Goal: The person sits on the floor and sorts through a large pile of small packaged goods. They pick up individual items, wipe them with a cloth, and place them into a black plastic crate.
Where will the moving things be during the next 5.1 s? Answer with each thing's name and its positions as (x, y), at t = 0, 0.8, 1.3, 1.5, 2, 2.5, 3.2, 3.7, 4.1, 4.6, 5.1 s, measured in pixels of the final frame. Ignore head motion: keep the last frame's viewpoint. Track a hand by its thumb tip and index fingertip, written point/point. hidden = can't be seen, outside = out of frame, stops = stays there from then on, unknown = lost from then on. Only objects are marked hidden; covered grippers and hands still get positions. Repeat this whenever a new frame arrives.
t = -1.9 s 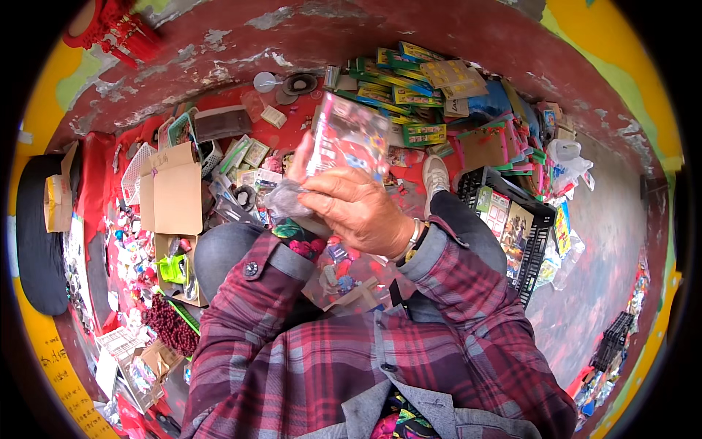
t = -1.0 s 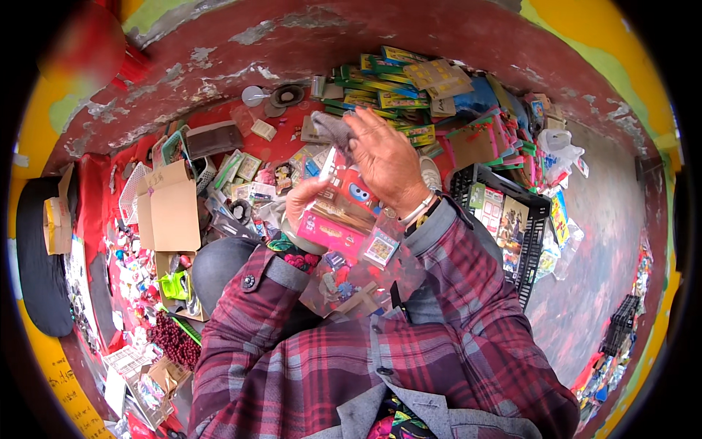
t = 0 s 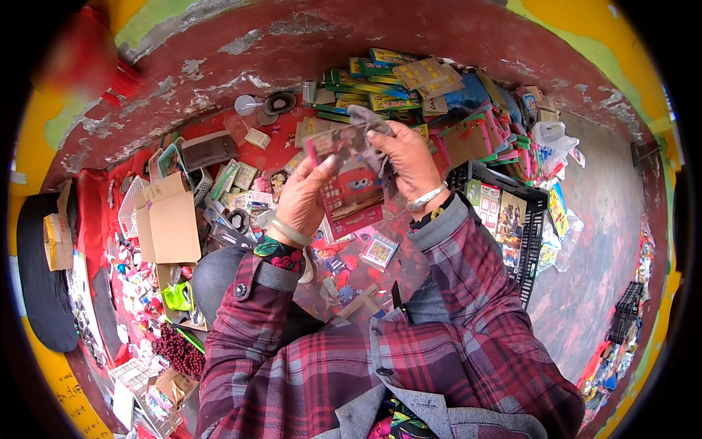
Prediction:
pink cartoon airplane package: (349, 181) (332, 182) (290, 158) (283, 157) (272, 151) (289, 153) (308, 158) (350, 222) (345, 227) (358, 162) (346, 165)
gray wiping cloth: (375, 137) (373, 151) (350, 181) (351, 183) (337, 205) (312, 173) (382, 140) (357, 197) (355, 186) (397, 166) (396, 164)
left hand: (326, 161)/(334, 150) (301, 153)/(313, 148) (251, 148)/(266, 136) (240, 153)/(254, 138) (228, 157)/(243, 136) (249, 158)/(268, 137) (268, 147)/(288, 131) (345, 212)/(360, 179) (350, 212)/(360, 191) (311, 173)/(317, 146) (318, 167)/(320, 160)
right hand: (372, 132)/(362, 123) (377, 123)/(356, 130) (340, 163)/(339, 178) (342, 154)/(333, 166) (332, 185)/(326, 194) (327, 196)/(321, 180) (388, 132)/(386, 118) (345, 190)/(332, 148) (351, 180)/(342, 161) (415, 117)/(414, 109) (418, 117)/(420, 109)

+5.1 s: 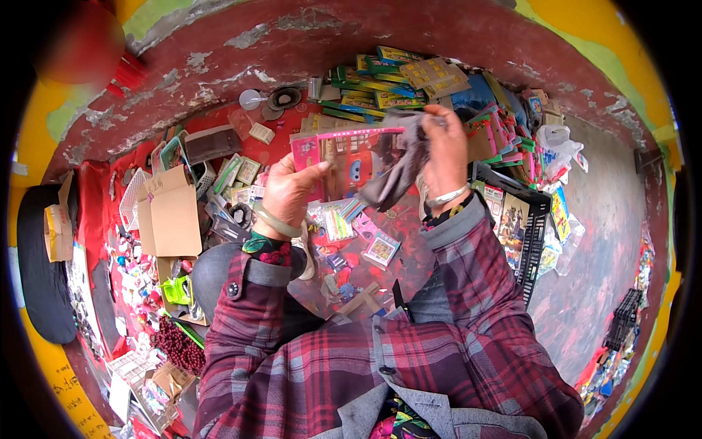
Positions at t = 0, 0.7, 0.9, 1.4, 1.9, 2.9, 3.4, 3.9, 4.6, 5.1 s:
pink cartoon airplane package: (351, 162) (356, 195) (353, 186) (300, 132) (353, 149) (338, 146) (347, 180) (344, 179) (360, 206) (369, 156)
gray wiping cloth: (401, 162) (371, 164) (387, 157) (412, 154) (401, 179) (318, 187) (393, 156) hidden hidden (337, 216)
left hand: (324, 163)/(325, 156) (337, 184)/(345, 175) (324, 180)/(331, 166) (272, 144)/(272, 134) (355, 207)/(348, 158) (284, 152)/(327, 139) (325, 172)/(336, 150) (319, 166)/(335, 149) (353, 192)/(365, 189) (270, 144)/(330, 143)
right hand: (425, 116)/(427, 108) (362, 179)/(353, 153) (377, 171)/(369, 149) (408, 150)/(400, 139) (396, 138)/(390, 138) (317, 208)/(307, 171) (390, 120)/(385, 114) (392, 123)/(348, 128) (392, 150)/(380, 152) (426, 118)/(414, 125)

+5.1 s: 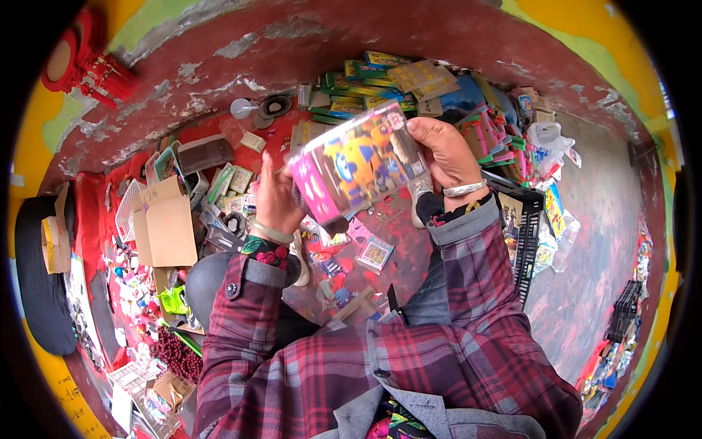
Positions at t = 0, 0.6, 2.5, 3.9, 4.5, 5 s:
pink cartoon airplane package: (356, 162) (364, 161) (462, 261) hidden hidden hidden
gray wiping cloth: (327, 223) (321, 198) (312, 260) (342, 305) (311, 272) (423, 166)
left hand: (259, 153)/(318, 150) (318, 173)/(327, 170) (310, 218)/(317, 220) (325, 314)/(327, 295) (303, 305)/(300, 279) (352, 208)/(354, 199)
right hand: (411, 122)/(400, 129) (421, 166)/(409, 160) (463, 285)/(460, 282) (361, 311)/(347, 298) (340, 246)/(316, 248) (439, 143)/(421, 139)

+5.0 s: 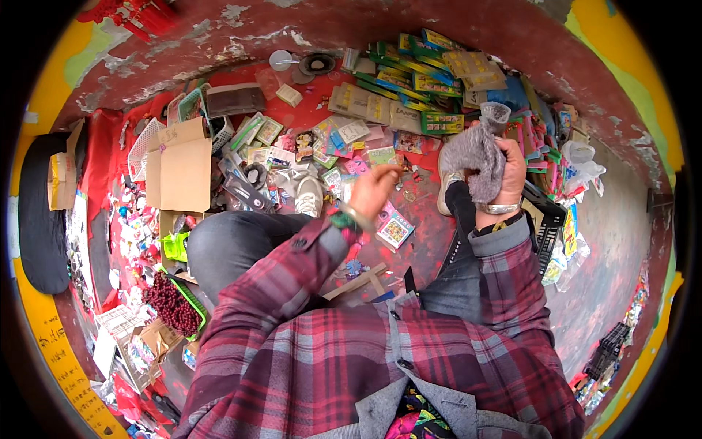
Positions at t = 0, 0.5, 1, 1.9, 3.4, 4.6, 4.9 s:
gray wiping cloth: (477, 154) (475, 178) (470, 179) (460, 179) (494, 178) (487, 179) (488, 181)
green picture puzzle pack: hidden hidden hidden (324, 119) (339, 119) stops
left hand: (390, 179)/(393, 171) (321, 175)/(324, 175) (322, 149)/(324, 153) (325, 140)/(326, 132) (327, 193)/(324, 194) (325, 155)/(326, 156) (352, 171)/(344, 166)
right hand: (498, 135)/(481, 126) (500, 146)/(477, 147) (491, 151)/(470, 147) (481, 142)/(463, 139) (518, 151)/(496, 144) (508, 148)/(488, 143) (509, 152)/(488, 147)

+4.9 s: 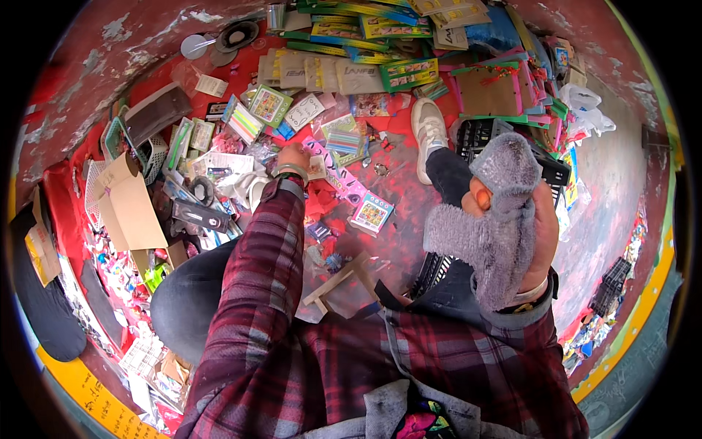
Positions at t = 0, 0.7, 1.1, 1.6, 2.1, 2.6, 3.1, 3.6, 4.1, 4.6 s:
gray wiping cloth: (490, 219) (484, 223) (479, 218) (474, 222) (468, 221) (471, 220) (486, 220) (501, 217) (485, 221) (431, 225)
pink and blue picture puzzle pack: (371, 214) (371, 214) (371, 214) (371, 214) (371, 214) (371, 214) (371, 214) (373, 213) (362, 184) (369, 145)
long pink sticker strip: (337, 173) (340, 181) (307, 194) (284, 218) (301, 205) (345, 237) (344, 282) stops
left hand: (307, 150)/(297, 146) (307, 155)/(301, 148) (276, 138)/(277, 135) (257, 135)/(256, 146) (254, 130)/(257, 132) (313, 189)/(318, 186) (349, 190)/(349, 177) (363, 222)/(382, 198) (350, 178)/(353, 174) (345, 139)/(357, 120)
right hand: (527, 164)/(494, 161) (524, 166)/(480, 167) (516, 154)/(484, 147) (511, 159)/(476, 151) (507, 155)/(474, 151) (508, 156)/(475, 153) (528, 155)/(489, 155) (540, 162)/(496, 160) (534, 156)/(497, 166) (401, 188)/(413, 159)

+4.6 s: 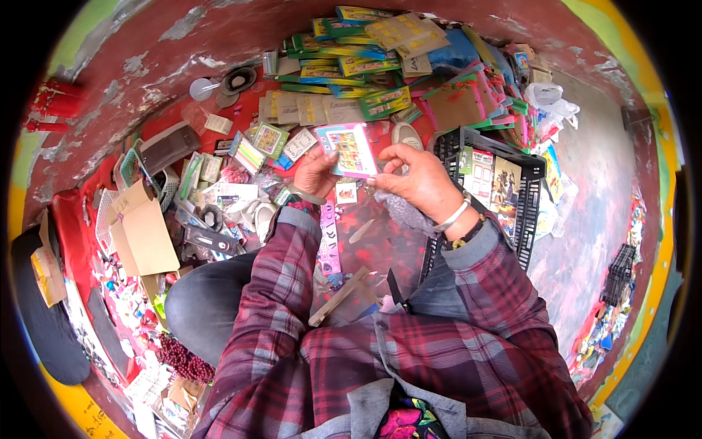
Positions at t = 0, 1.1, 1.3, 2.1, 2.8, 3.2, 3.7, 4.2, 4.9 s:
gray wiping cloth: (406, 211) (399, 196) (402, 192) (403, 193) (409, 196) (393, 188) (407, 158) (300, 185) (299, 201)
pink and blue picture puzzle pack: (347, 150) (380, 145) (381, 151) (385, 143) (393, 145) (370, 128) (274, 228) (280, 286) (275, 285)
left hand: (332, 155)/(341, 141) (379, 164)/(379, 129) (373, 163)/(387, 140) (383, 160)/(378, 132) (392, 165)/(387, 133) (317, 141)/(355, 114) (293, 190)/(300, 148) (265, 194)/(327, 165) (281, 197)/(315, 172)
right hand: (377, 182)/(384, 161) (394, 159)/(397, 162) (396, 160)/(400, 160) (395, 159)/(402, 159) (401, 157)/(406, 157) (407, 136)/(392, 129) (451, 105)/(422, 109) (304, 198)/(294, 166) (311, 214)/(293, 176)

